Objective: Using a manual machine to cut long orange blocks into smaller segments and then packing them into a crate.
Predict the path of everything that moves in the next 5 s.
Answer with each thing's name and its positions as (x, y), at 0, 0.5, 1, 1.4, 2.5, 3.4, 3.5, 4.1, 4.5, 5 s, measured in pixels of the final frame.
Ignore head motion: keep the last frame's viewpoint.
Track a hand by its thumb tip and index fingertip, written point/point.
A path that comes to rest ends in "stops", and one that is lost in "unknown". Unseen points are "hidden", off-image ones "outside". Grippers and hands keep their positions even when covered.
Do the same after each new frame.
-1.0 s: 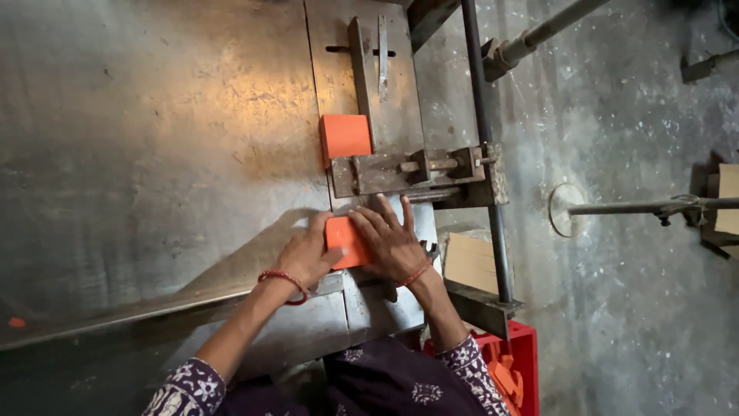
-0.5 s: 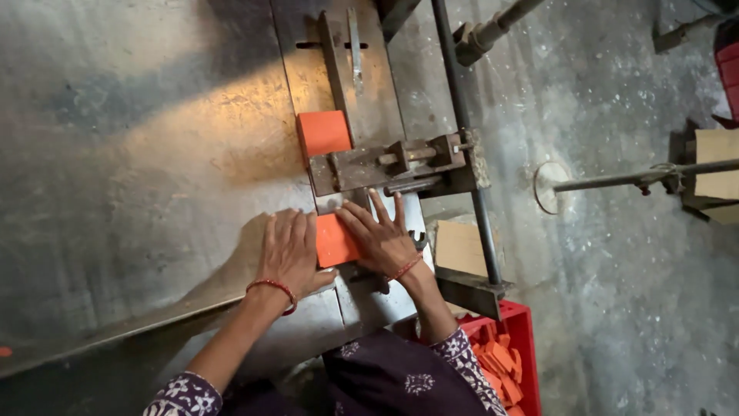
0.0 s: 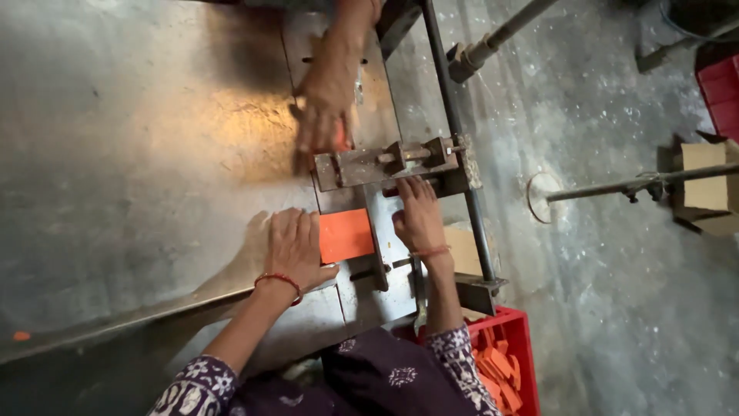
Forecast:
sliding metal cutter carriage with handle: (395, 163) (395, 163) (395, 163) (395, 163) (401, 187) (406, 225) (408, 229) (414, 259) (424, 261) (437, 266)
left hand: (336, 270)/(310, 213) (309, 260)/(308, 219) (306, 259)/(307, 221) (312, 257)/(300, 241) (315, 256)/(312, 234) (317, 265)/(309, 239) (316, 266)/(307, 241) (314, 264)/(303, 243) (313, 259)/(306, 244) (317, 266)/(305, 243)
right hand: (402, 212)/(400, 176) (356, 283)/(376, 238) (357, 284)/(371, 240) (398, 235)/(416, 195) (402, 211)/(403, 211) (411, 243)/(417, 243) (415, 251)/(420, 250) (418, 279)/(422, 275) (430, 286)/(432, 281) (442, 293)/(443, 283)

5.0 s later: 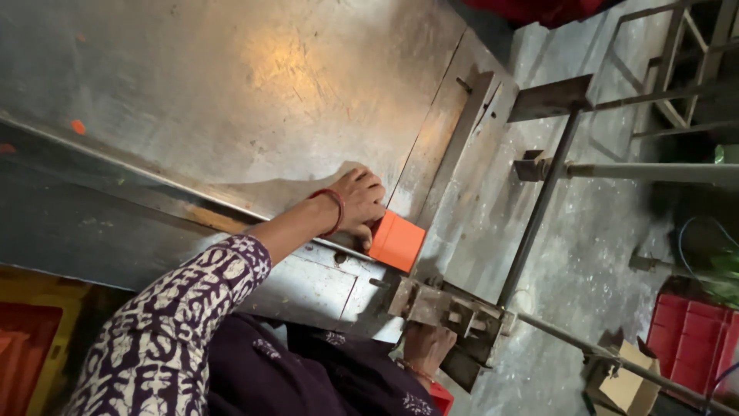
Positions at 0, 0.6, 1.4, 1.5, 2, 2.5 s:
sliding metal cutter carriage with handle: (450, 315) (452, 313) (459, 316) (460, 322) (475, 367) outside
thin orange offcut slice: hidden (373, 229) (387, 235) (387, 256) (485, 396) hidden
left hand: (366, 245)/(370, 219) (370, 249)/(378, 209) (370, 243)/(368, 215) (372, 262)/(369, 232) (475, 385)/(486, 369) (483, 383)/(505, 378)
right hand: (420, 335)/(426, 327) (422, 319)/(436, 303) (416, 313)/(427, 308) (413, 317)/(422, 301) unknown

